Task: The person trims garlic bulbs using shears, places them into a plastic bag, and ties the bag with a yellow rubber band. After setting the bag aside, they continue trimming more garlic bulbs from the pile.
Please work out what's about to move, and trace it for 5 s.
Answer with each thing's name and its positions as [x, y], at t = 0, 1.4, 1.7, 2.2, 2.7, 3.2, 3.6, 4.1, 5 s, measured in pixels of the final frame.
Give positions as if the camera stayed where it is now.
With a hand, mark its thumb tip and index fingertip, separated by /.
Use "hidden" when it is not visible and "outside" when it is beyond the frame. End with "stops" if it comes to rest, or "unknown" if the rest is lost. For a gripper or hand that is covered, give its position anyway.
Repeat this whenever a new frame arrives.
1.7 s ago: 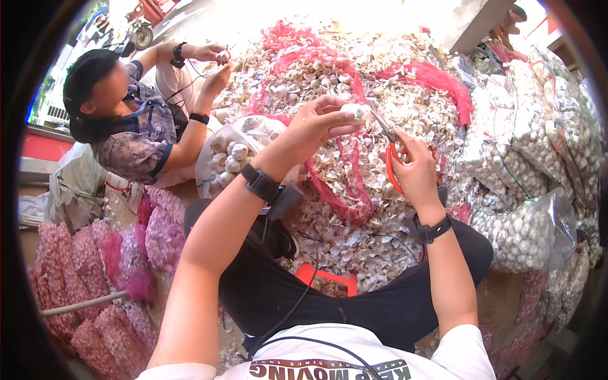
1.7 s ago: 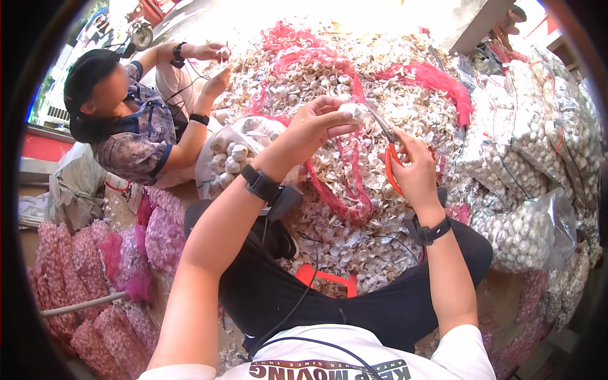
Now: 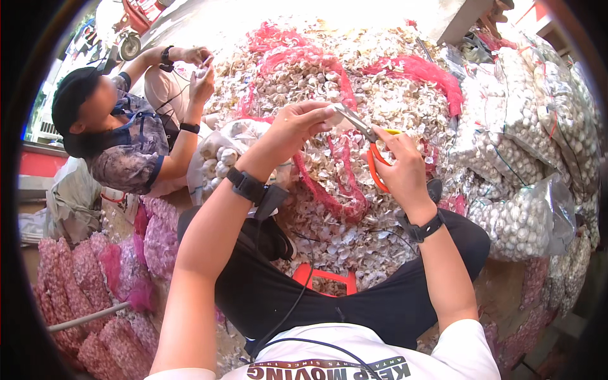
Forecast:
scissors with orange and yellow handles: [372, 139] [370, 146] [368, 148] [366, 150] [372, 143] [361, 151] [360, 150] [371, 145] [361, 150]
left hand: [326, 110]/[335, 107] [327, 114]/[327, 101] [324, 112]/[324, 98] [320, 110]/[323, 98] [325, 113]/[327, 101] [329, 121]/[331, 101] [329, 122]/[328, 108] [328, 118]/[322, 102] [327, 111]/[332, 101]
right hand: [372, 156]/[377, 129] [370, 160]/[374, 135] [361, 162]/[369, 140] [358, 165]/[371, 140] [362, 158]/[376, 132] [350, 164]/[367, 141] [353, 157]/[366, 142] [359, 152]/[371, 141] [352, 155]/[355, 141]

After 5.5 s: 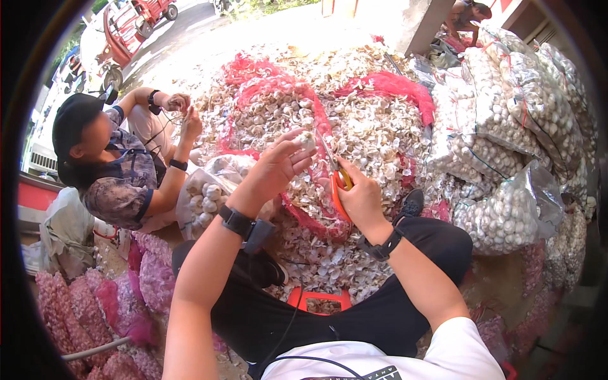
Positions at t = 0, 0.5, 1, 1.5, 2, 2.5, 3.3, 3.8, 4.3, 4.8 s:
right hand: [324, 182]/[338, 158] [333, 171]/[332, 164] [323, 177]/[334, 149] [324, 182]/[336, 158] [324, 181]/[337, 160] [327, 176]/[336, 160] [332, 175]/[340, 155] [333, 177]/[340, 158] [334, 177]/[341, 156] [326, 182]/[337, 158]

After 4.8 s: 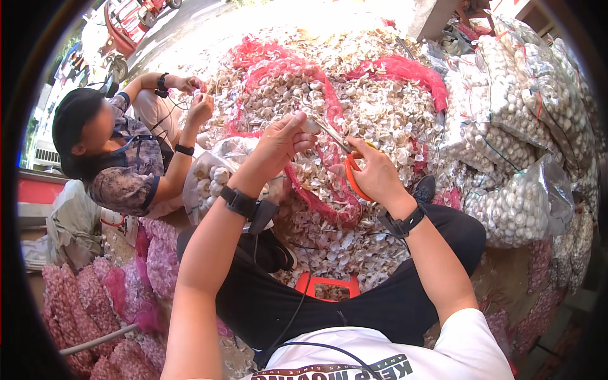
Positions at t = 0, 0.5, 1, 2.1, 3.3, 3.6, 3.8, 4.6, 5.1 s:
scissors with orange and yellow handles: [348, 149] [345, 153] [348, 149] [350, 151] [370, 132] [361, 137] [365, 137] [370, 137] [338, 142]
small white garlic bulb: [311, 124] [312, 129] [310, 127] [316, 127] [343, 149] [335, 154] [339, 152] [341, 152] [334, 157]
left hand: [297, 114]/[307, 123] [306, 121]/[311, 130] [303, 117]/[309, 126] [315, 136]/[314, 122] [330, 155]/[332, 148] [333, 156]/[332, 150] [332, 153]/[333, 151] [327, 157]/[327, 155] [333, 155]/[334, 148]
right hand: [337, 165]/[348, 140] [335, 169]/[348, 148] [338, 166]/[348, 143] [336, 162]/[350, 146] [351, 143]/[356, 128] [347, 151]/[350, 135] [349, 149]/[353, 134] [351, 149]/[357, 135] [334, 163]/[344, 134]

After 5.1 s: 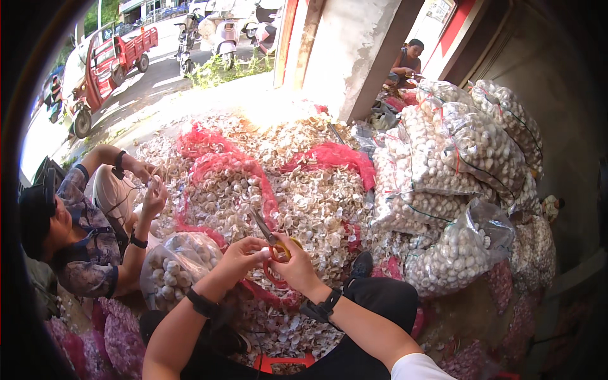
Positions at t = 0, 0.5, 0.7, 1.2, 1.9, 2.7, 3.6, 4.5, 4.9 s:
scissors with orange and yellow handles: [272, 239] [286, 232] [280, 236] [277, 232] [288, 222] [299, 221] [305, 231] [300, 235] [302, 227]
left hand: [267, 252]/[269, 245] [262, 245]/[266, 241] [266, 247]/[271, 244] [237, 236]/[240, 222] [170, 232]/[169, 234] [164, 229]/[160, 221] [264, 262]/[261, 254] [279, 263]/[278, 254] [265, 231]/[261, 229]
right hand: [269, 258]/[276, 232] [278, 251]/[283, 227] [277, 252]/[283, 228] [276, 249]/[279, 222] [291, 243]/[291, 215] [303, 238]/[305, 216] [311, 241]/[310, 224] [309, 247]/[310, 230] [301, 237]/[311, 225]

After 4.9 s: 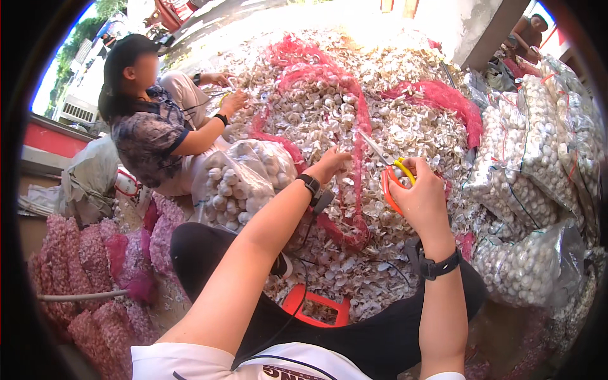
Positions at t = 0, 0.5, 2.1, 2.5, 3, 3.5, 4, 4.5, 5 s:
scissors with orange and yellow handles: [389, 162] [377, 164] [369, 166] [373, 148] [374, 148] [380, 154] [368, 151] [381, 141] [371, 149]
large white garlic bulb: [345, 162] [321, 147] [328, 136] [336, 155] [346, 166] [351, 165] [350, 165] [347, 166] [350, 171]
left hand: [343, 154]/[340, 151] [321, 146]/[321, 134] [325, 144]/[324, 125] [330, 159]/[336, 137] [339, 161]/[345, 151] [336, 160]/[344, 154] [345, 165]/[352, 150] [332, 159]/[344, 150] [340, 164]/[348, 158]
right hand: [385, 174]/[401, 163] [380, 181]/[392, 175] [358, 179]/[373, 176] [353, 171]/[363, 159] [353, 173]/[359, 158] [363, 171]/[363, 160] [353, 170]/[361, 157] [363, 169]/[370, 156] [353, 172]/[364, 157]

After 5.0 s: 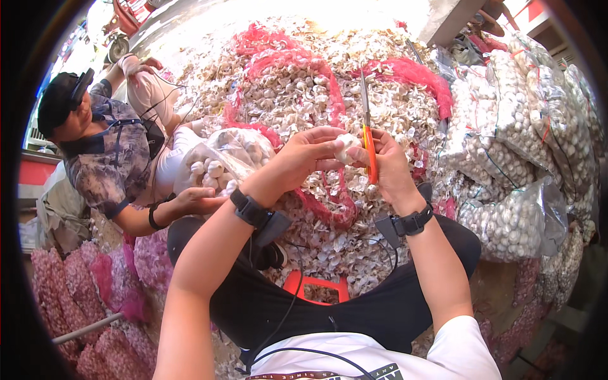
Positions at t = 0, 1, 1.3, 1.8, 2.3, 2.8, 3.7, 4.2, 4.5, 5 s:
scissors with orange and yellow handles: [367, 125] [378, 124] [364, 132] [356, 142] [363, 138] [360, 143] [356, 139] [363, 149] [369, 154] [394, 140]
large white garlic bulb: [348, 148] [328, 136] [327, 127] [316, 117] [317, 114] [319, 117] [318, 115] hidden hidden hidden
left hand: [338, 141]/[343, 136] [339, 145]/[339, 121] [332, 132]/[333, 114] [319, 121]/[323, 102] [319, 129]/[323, 104] [321, 128]/[328, 112] [306, 110]/[316, 114] [201, 156]/[194, 144] [224, 168]/[214, 161] [297, 136]/[293, 132]
right hand: [353, 148]/[358, 134] [365, 137]/[375, 131] [355, 148]/[369, 134] [353, 157]/[367, 138] [363, 151]/[379, 136] [354, 153]/[374, 141] [352, 152]/[376, 143] [368, 158]/[383, 150] [373, 164]/[388, 154] [398, 152]/[413, 143]

